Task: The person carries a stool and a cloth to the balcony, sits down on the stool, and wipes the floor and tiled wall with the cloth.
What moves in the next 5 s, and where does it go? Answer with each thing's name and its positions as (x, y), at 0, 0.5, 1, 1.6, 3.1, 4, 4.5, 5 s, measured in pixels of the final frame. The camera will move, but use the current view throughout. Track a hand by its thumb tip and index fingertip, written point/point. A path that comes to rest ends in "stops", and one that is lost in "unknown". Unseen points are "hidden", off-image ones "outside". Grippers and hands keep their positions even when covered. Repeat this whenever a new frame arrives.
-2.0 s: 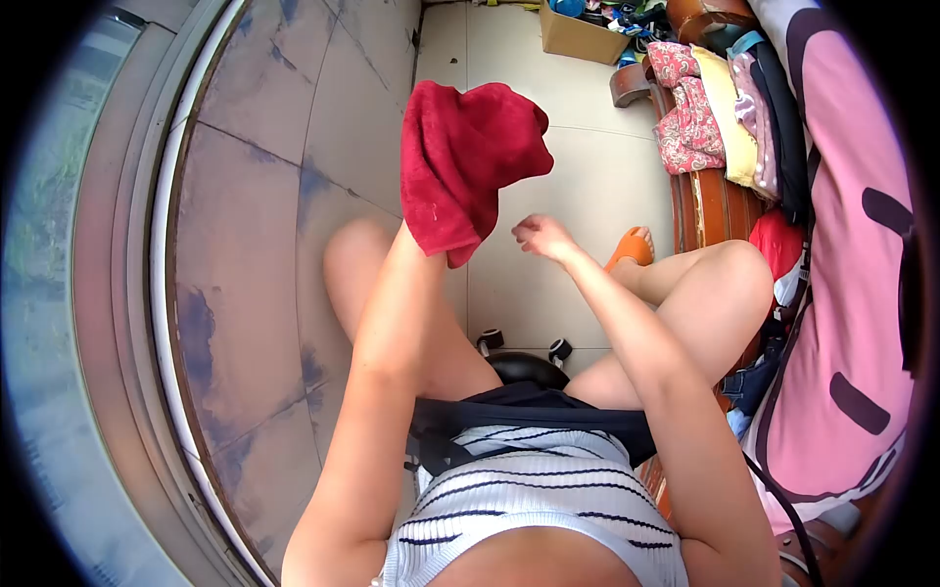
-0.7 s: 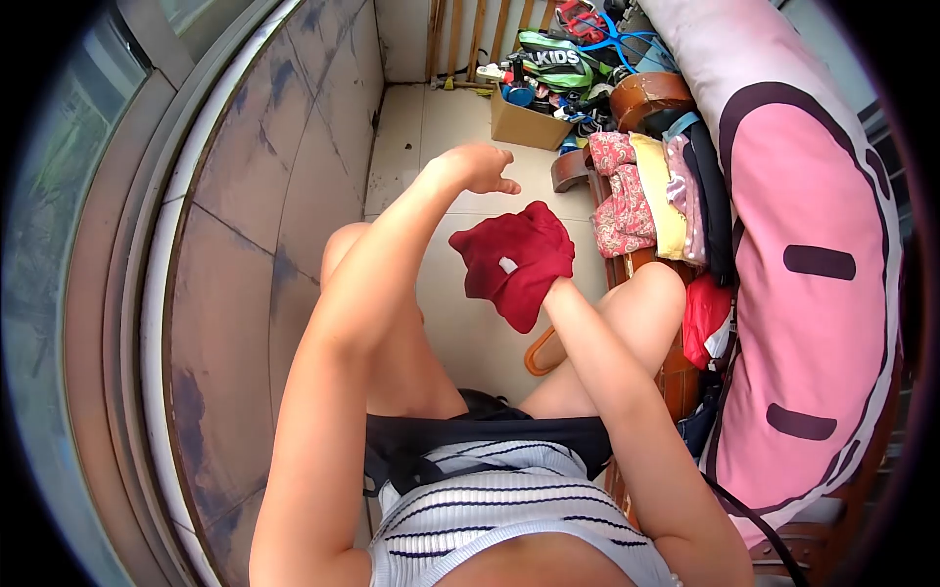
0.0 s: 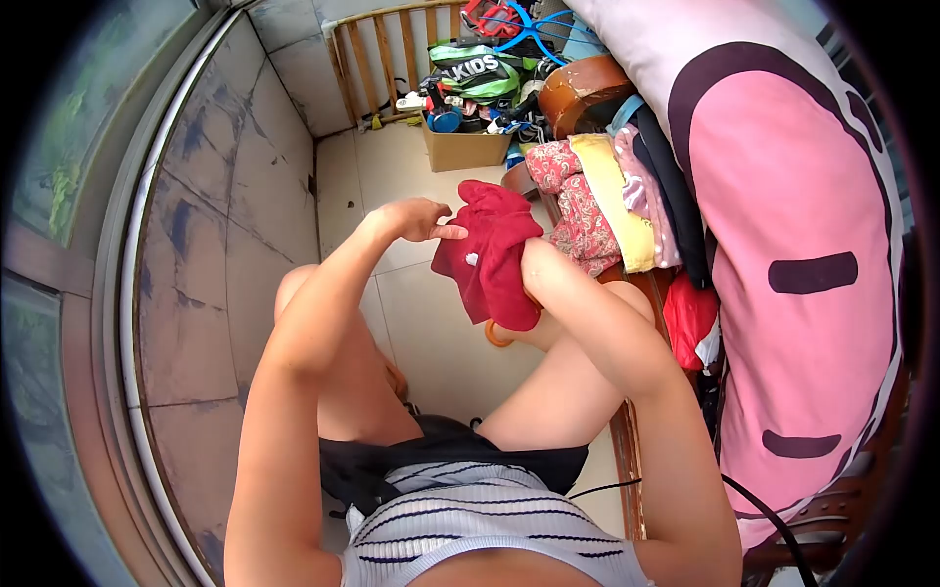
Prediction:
dark red cloth: (491, 252) (463, 200) (466, 157) (454, 148) (454, 155) (453, 155) (453, 147) (451, 160)
left hand: (466, 238)/(444, 214) (438, 182)/(419, 181) (441, 174)/(438, 154) (436, 119)/(450, 133) (442, 128)/(455, 137) (443, 129)/(455, 137) (440, 117)/(450, 128) (431, 121)/(442, 137)
right hand: (466, 238)/(468, 233) (463, 203)/(461, 196) (442, 154)/(438, 148) (434, 156)/(427, 140) (432, 176)/(425, 161) (430, 175)/(423, 159) (427, 168)/(419, 154) (421, 179)/(413, 164)

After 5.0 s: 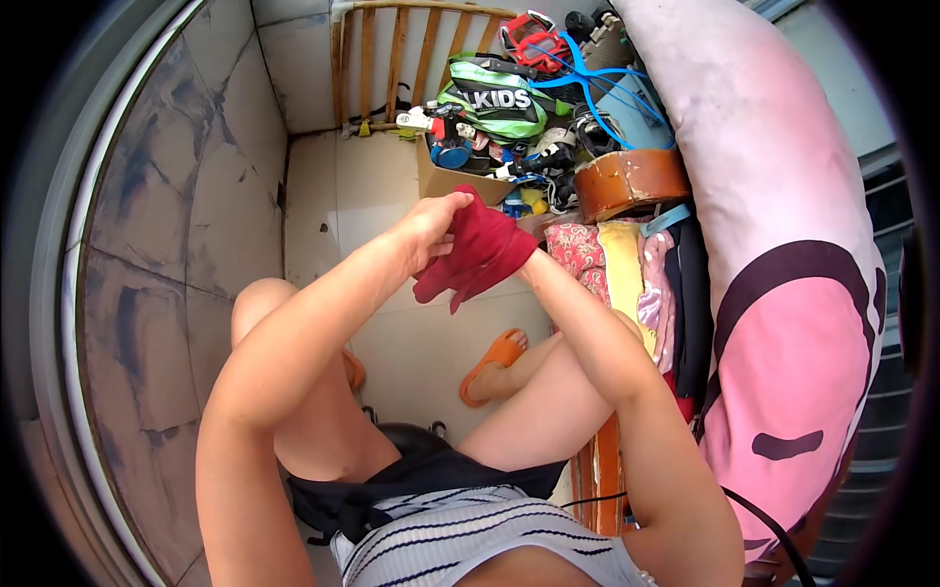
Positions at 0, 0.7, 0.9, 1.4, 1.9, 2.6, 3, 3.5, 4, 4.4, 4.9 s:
dark red cloth: (480, 248) (476, 305) (472, 272) (416, 317) (421, 299) (449, 250) (441, 304) (430, 279) (440, 264) (384, 298) (392, 226)
left hand: (468, 196)/(471, 210) (389, 190)/(396, 191) (367, 231)/(386, 233) (385, 243)/(390, 247) (391, 288)/(382, 275) (394, 265)/(388, 255) (409, 284)/(401, 270) (404, 289)/(396, 275) (389, 289)/(382, 273) (382, 289)/(378, 275) (360, 249)/(351, 231)
right hand: (439, 262)/(429, 236) (450, 300)/(444, 269) (461, 299)/(457, 270) (431, 330)/(436, 289) (403, 337)/(401, 289) (444, 233)/(462, 213) (406, 333)/(427, 303) (417, 291)/(420, 262) (407, 276)/(420, 250) (368, 322)/(351, 305) (366, 246)/(372, 219)

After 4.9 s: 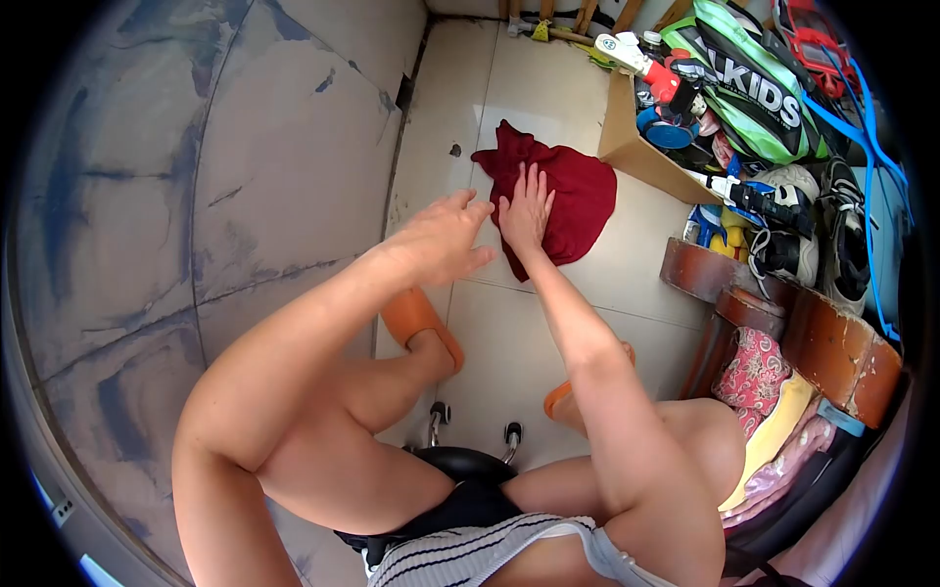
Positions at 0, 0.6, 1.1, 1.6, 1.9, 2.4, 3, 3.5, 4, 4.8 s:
dark red cloth: (549, 195) (549, 116) (456, 144) (558, 109) (530, 168) (619, 243) (525, 328) stops
left hand: (489, 251)/(484, 209) (460, 189)/(449, 164) (455, 176)/(444, 155) (464, 181)/(457, 156) (480, 216)/(474, 188) (481, 335)/(472, 292) (472, 420)/(462, 378) (479, 463)/(473, 441) (493, 437)/(489, 418) (499, 462)/(496, 448)
right hand: (505, 199)/(525, 166) (527, 86)/(553, 69) (432, 203)/(418, 182) (548, 121)/(571, 94) (505, 203)/(508, 172) (600, 263)/(626, 242) (500, 368)/(521, 337) (527, 432)/(544, 401) (517, 421)/(531, 392) (506, 452)/(514, 432)

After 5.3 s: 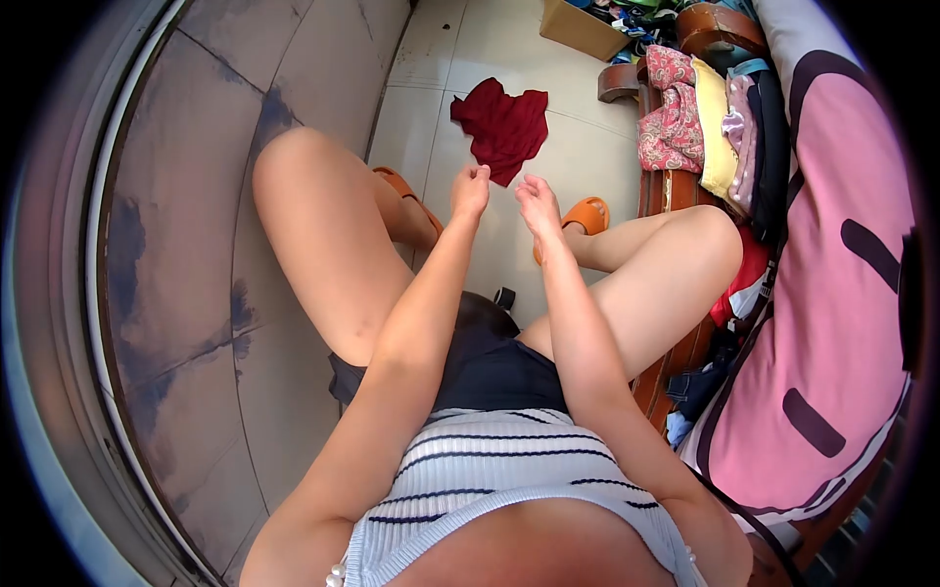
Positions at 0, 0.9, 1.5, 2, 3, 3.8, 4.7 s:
dark red cloth: (501, 126) (503, 118) (590, 143) (478, 126) (451, 93) (441, 135) (483, 214)
left hand: (485, 164)/(482, 172) (489, 124)/(488, 114) (575, 157)/(584, 145) (467, 138)/(457, 130) (444, 87)/(438, 71) (440, 155)/(426, 133) (476, 271)/(474, 254)
right hand: (516, 188)/(525, 178) (488, 125)/(504, 105) (594, 144)/(623, 151) (473, 139)/(483, 117) (452, 99)/(462, 76) (446, 165)/(448, 133) (482, 273)/(494, 239)

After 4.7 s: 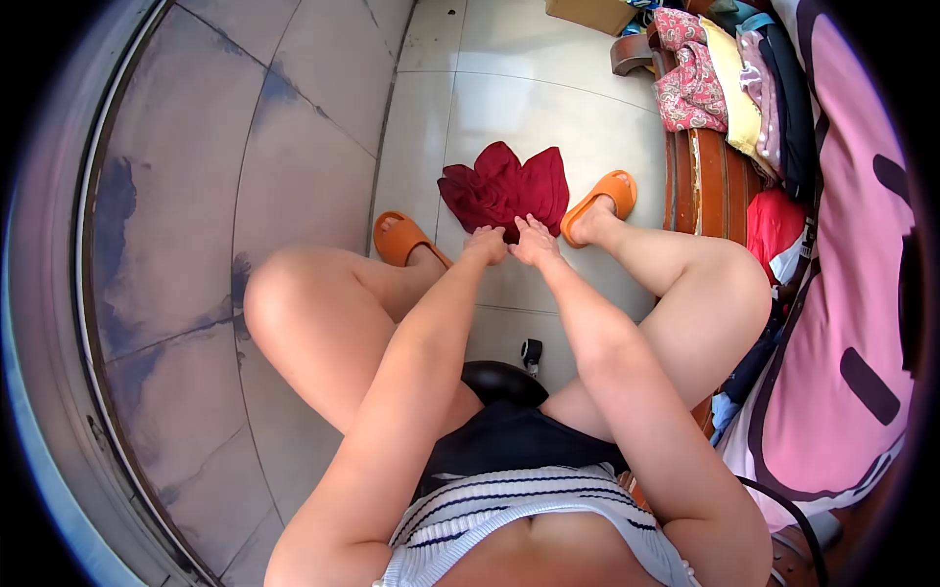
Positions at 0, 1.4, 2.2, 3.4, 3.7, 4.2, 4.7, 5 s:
dark red cloth: (507, 189) (597, 118) (519, 183) (438, 108) (430, 139) (487, 201) (501, 147) (544, 127)
left hand: (502, 248)/(499, 231) (589, 142)/(595, 125) (499, 218)/(490, 205) (432, 121)/(419, 101) (430, 169)/(408, 153) (492, 239)/(476, 218) (495, 164)/(493, 138) (533, 153)/(535, 130)
right hand: (508, 248)/(519, 214) (611, 125)/(629, 108) (517, 229)/(527, 192) (440, 126)/(442, 95) (439, 168)/(434, 140) (501, 243)/(505, 211) (501, 175)/(514, 146) (549, 145)/(576, 124)

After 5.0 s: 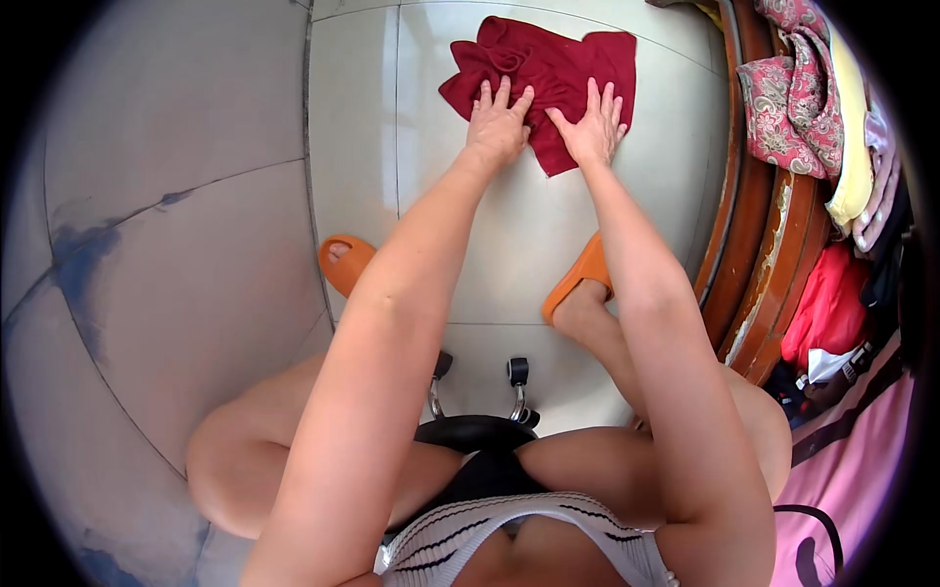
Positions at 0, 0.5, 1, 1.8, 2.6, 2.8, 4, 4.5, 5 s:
dark red cloth: (543, 85) (505, 183) (461, 250) (207, 353) hidden hidden hidden hidden hidden
left hand: (527, 127)/(528, 89) (501, 224)/(478, 193) (400, 212)/(428, 196) (73, 339)/(49, 270) unknown
right hand: (550, 111)/(593, 80) (507, 206)/(515, 174) (502, 231)/(485, 177) (149, 217)/(103, 270) unknown

